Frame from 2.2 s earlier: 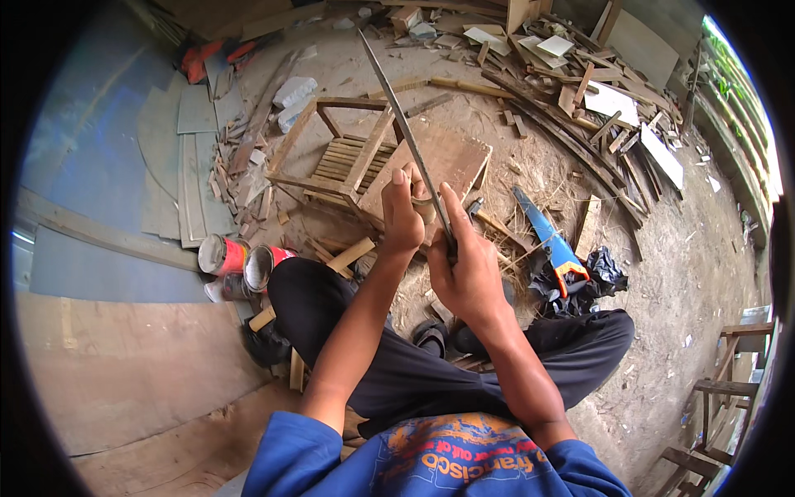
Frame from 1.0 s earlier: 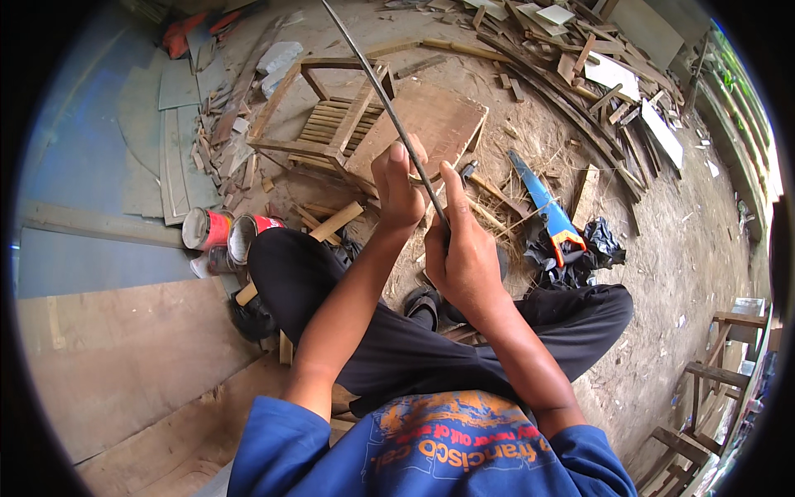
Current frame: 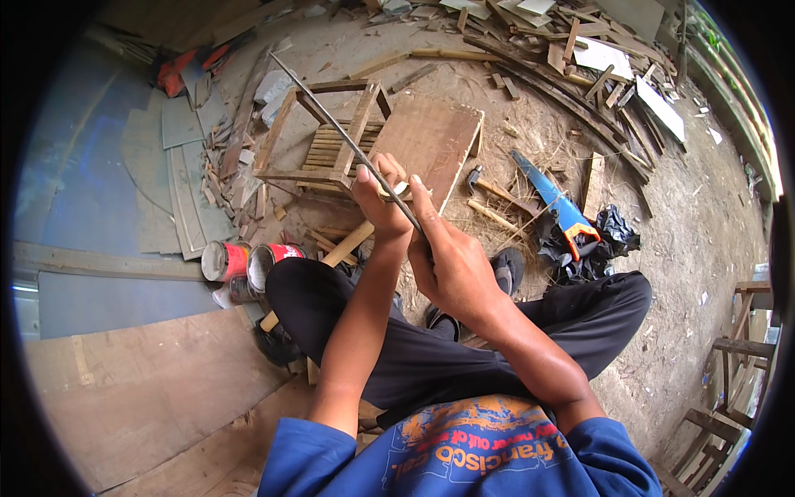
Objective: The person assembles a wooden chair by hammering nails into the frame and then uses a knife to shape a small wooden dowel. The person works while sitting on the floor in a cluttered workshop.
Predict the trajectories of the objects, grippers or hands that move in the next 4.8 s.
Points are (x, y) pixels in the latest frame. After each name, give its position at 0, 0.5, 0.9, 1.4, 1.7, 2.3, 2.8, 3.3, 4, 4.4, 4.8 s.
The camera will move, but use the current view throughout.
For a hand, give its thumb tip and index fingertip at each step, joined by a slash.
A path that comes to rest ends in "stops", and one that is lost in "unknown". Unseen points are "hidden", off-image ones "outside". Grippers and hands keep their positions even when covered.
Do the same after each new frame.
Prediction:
long machete with wooden handle: (352, 145) (354, 140) (380, 132) (380, 116) (398, 118) (397, 115) (394, 106) (401, 112) (406, 104) (400, 123) (399, 130)
half-round bamboo section: (395, 191) (399, 191) (404, 181) (405, 183) (420, 176) (417, 173) (412, 168) (416, 167) (423, 162) (412, 179) (413, 180)
left hand: (373, 166)/(387, 190) (391, 165)/(386, 188) (369, 162)/(403, 183) (378, 160)/(400, 186) (411, 159)/(414, 167) (401, 150)/(412, 173) (393, 149)/(412, 159) (407, 147)/(406, 154) (394, 144)/(407, 142) outside (435, 19)/(391, 35)
right hand: (422, 243)/(420, 179) (424, 241)/(422, 179) (436, 237)/(437, 173) (444, 238)/(443, 171) (447, 226)/(446, 163) (445, 222)/(446, 158) (444, 221)/(445, 151) (444, 216)/(446, 157) (447, 207)/(449, 159) (441, 213)/(440, 167) (437, 211)/(446, 170)

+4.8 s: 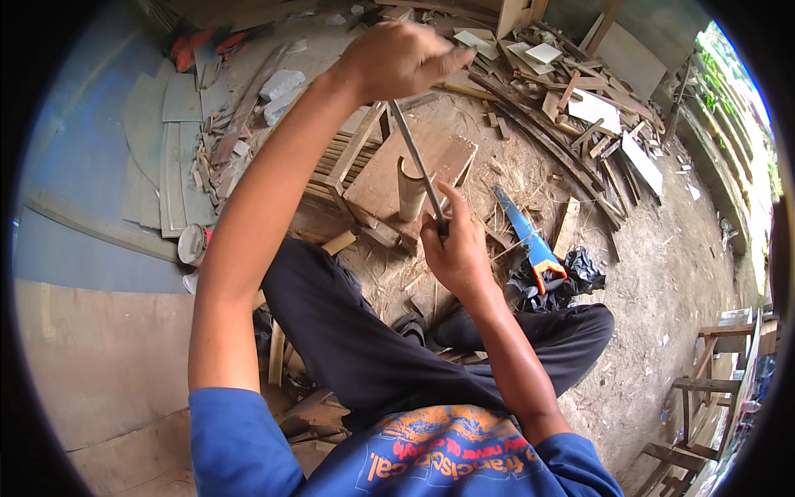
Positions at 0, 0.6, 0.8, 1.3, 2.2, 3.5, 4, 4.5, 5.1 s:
long machete with wooden handle: (411, 147) (409, 152) (410, 151) (399, 171) (434, 98) (439, 118) (429, 134) (425, 153) (420, 190)
half-round bamboo section: (411, 194) (407, 198) (408, 191) (400, 188) (439, 129) (484, 127) (460, 136) (444, 144) (424, 321)
left hand: (467, 60)/(423, 64) (431, 65)/(400, 92) (413, 63)/(394, 95) (380, 96)/(384, 130) (328, 97)/(347, 101) (315, 104)/(333, 79) (338, 114)/(345, 80) (362, 119)/(374, 87) (417, 147)/(416, 144)
right hand: (428, 224)/(442, 190) (426, 243)/(437, 234) (428, 231)/(439, 220) (426, 232)/(440, 232) (432, 201)/(438, 201) (432, 206)/(437, 206) (430, 212)/(435, 215) (431, 223)/(439, 224) (431, 247)/(441, 251)

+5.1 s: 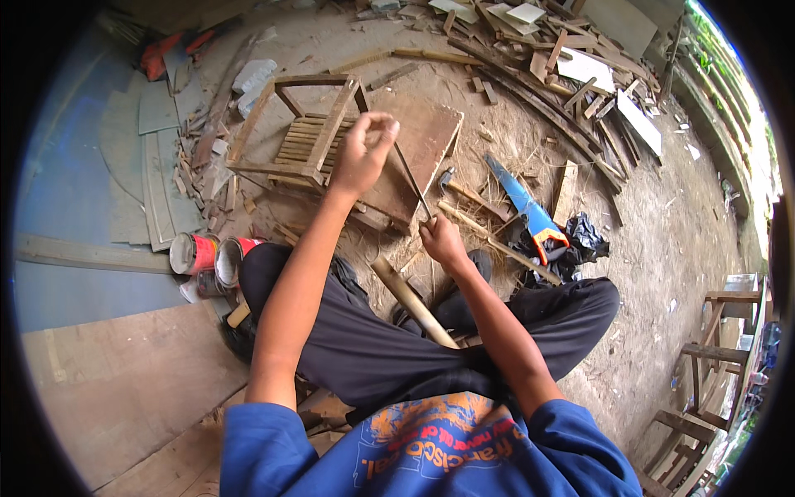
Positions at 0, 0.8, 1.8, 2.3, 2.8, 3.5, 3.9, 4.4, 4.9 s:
long machete with wooden handle: (405, 168) (508, 222) (539, 194) (471, 176) (488, 162) (518, 218) (462, 203) (389, 191) (395, 185)
thin bamboo strip: (524, 260) (524, 255) (501, 195) (368, 169) (354, 254) (432, 192) (377, 179) (393, 174) (402, 169)
left hand: (392, 125)/(391, 121) (424, 202)/(418, 196) (473, 221)/(459, 192) (383, 182)/(389, 177) (417, 228)/(407, 224) (382, 170)/(382, 159) (314, 156)/(358, 146) (323, 160)/(351, 164) (330, 166)/(355, 169)
right hand: (423, 227)/(434, 230) (522, 257)/(526, 258) (513, 215)/(511, 221) (451, 222)/(451, 228) (449, 210)/(456, 213) (490, 229)/(490, 231) (446, 234)/(446, 248) (412, 251)/(424, 249) (413, 236)/(426, 236)

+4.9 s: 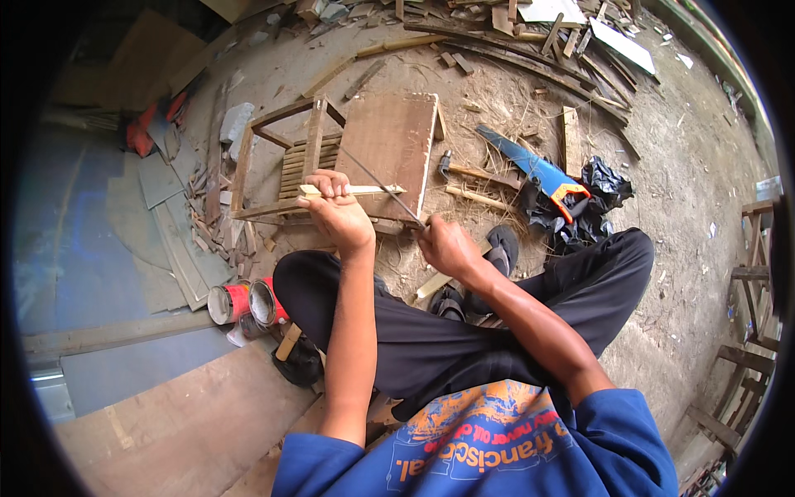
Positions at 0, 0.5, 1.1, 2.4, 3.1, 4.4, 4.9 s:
long machete with wooden handle: (386, 190) (391, 184) (397, 196) (434, 197) (415, 202) (425, 203) (427, 195)
thin bamboo strip: (354, 189) (346, 188) (351, 194) (337, 193) (346, 180) (327, 178) (344, 172)
left hand: (300, 203)/(330, 194) (292, 196)/(328, 184) (291, 196)/(328, 188) (270, 207)/(307, 193) (304, 170)/(321, 167) (294, 176)/(280, 164) (325, 168)/(318, 152)
right hand: (418, 235)/(432, 231) (419, 229)/(433, 233) (433, 234)/(442, 230) (458, 243)/(469, 239) (433, 248)/(445, 244) (446, 252)/(462, 255) (445, 248)/(458, 249)

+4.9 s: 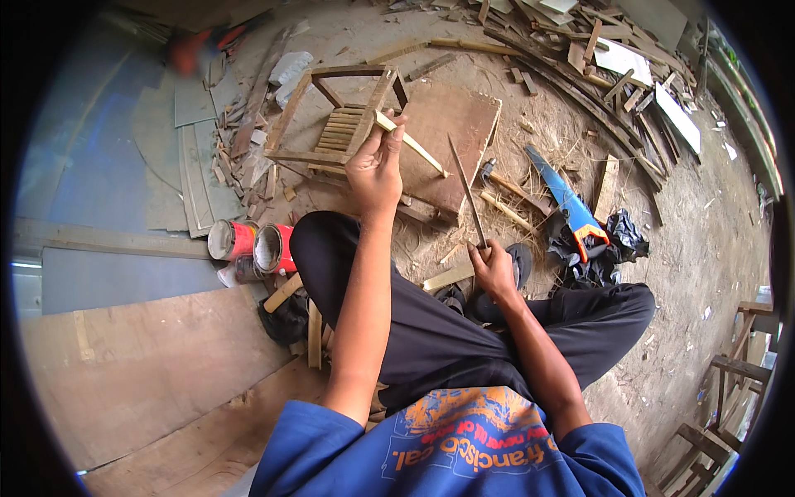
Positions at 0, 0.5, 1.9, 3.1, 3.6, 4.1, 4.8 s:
long machete with wooden handle: (468, 193) (448, 113) (439, 100) (446, 112) (411, 123) (431, 152) (445, 172)
thin bamboo strip: (411, 142) (436, 154) (446, 168) (453, 166) (431, 161) (417, 157) (416, 151)
left hand: (395, 131)/(392, 115) (430, 146)/(434, 137) (445, 174)/(444, 164) (449, 171)/(446, 162) (419, 164)/(410, 159) (394, 157)/(386, 156) (389, 147)/(384, 147)
right hand: (470, 247)/(481, 253) (462, 224)/(477, 190) (454, 222)/(471, 155) (461, 215)/(477, 158) (435, 206)/(445, 181) (446, 212)/(454, 204) (460, 233)/(468, 232)

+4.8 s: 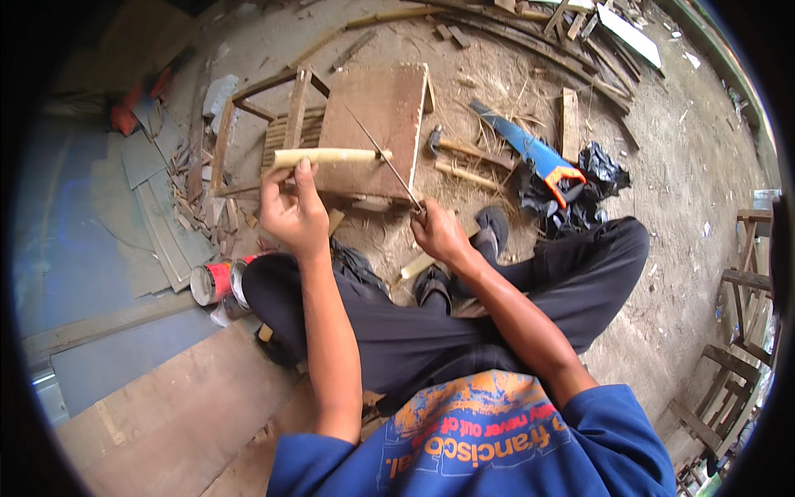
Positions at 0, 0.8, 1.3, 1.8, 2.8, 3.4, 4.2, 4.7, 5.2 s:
long machete with wooden handle: (385, 158) (403, 171) (408, 171) (348, 106) (326, 100) (323, 106) (333, 107) (342, 103) (302, 119)
thin bamboo strip: (332, 157) (326, 161) (313, 156) (337, 157) (361, 167) (372, 167) (370, 167) (376, 162) (337, 167)
left hand: (301, 164)/(298, 164) (284, 170)/(286, 158) (268, 162)/(265, 164) (336, 161)/(319, 151) (369, 170)/(356, 152) (367, 171)/(363, 154) (367, 172)/(363, 156) (367, 167)/(364, 152) (336, 173)/(326, 164)
right hand: (417, 216)/(427, 212) (426, 223)/(436, 221) (430, 223)/(441, 226) (394, 227)/(399, 185) (374, 217)/(377, 164) (380, 220)/(383, 165) (381, 221)/(383, 161) (389, 214)/(390, 156) (368, 215)/(363, 161)

